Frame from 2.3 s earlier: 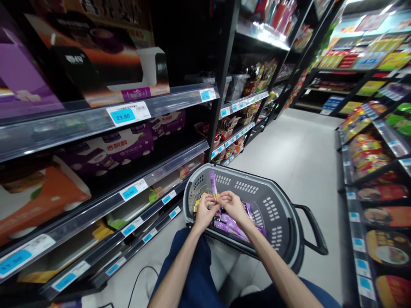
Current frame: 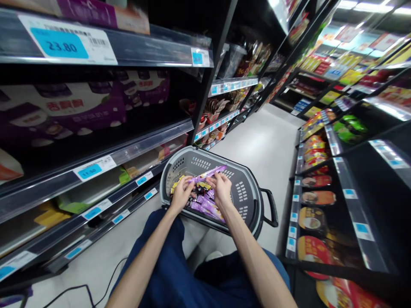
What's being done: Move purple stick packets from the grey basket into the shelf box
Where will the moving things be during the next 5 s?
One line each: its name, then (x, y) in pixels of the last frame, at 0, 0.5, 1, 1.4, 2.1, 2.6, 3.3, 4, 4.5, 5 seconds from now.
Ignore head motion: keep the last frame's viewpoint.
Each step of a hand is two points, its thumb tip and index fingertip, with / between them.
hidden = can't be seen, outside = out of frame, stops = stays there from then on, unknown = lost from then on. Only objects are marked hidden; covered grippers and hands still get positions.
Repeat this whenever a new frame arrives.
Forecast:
right hand: (214, 170)/(217, 174) (197, 182)/(199, 181) (196, 183)/(202, 181) (195, 185)/(203, 181) (197, 180)/(203, 181) (196, 180)/(199, 180) (192, 180)/(194, 180) stops

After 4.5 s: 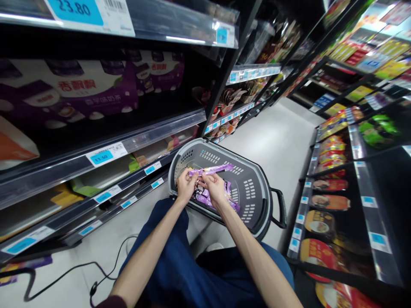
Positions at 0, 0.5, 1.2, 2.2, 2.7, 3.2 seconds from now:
left hand: (198, 173)/(196, 174) (198, 172)/(196, 173) (200, 175)/(198, 173) (205, 181)/(204, 178) (205, 182)/(201, 174) (208, 186)/(203, 178)

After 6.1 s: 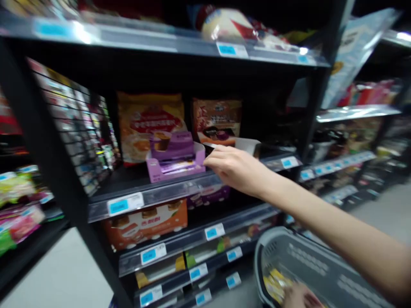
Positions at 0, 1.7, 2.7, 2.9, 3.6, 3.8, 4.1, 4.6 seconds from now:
purple stick packet: hidden hidden (324, 282) (310, 288) (320, 273) (333, 281) (333, 281) (341, 286)
left hand: (324, 304)/(322, 299) (312, 287)/(314, 288) (309, 282)/(298, 270) (296, 270)/(280, 259) (320, 294)/(311, 281) outside/(319, 292) outside/(321, 295) outside/(324, 300)

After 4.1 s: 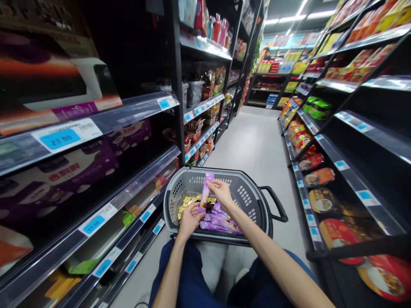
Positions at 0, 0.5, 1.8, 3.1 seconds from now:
left hand: (207, 214)/(202, 204) (208, 215)/(203, 206) (207, 214)/(203, 207) (207, 213)/(206, 211)

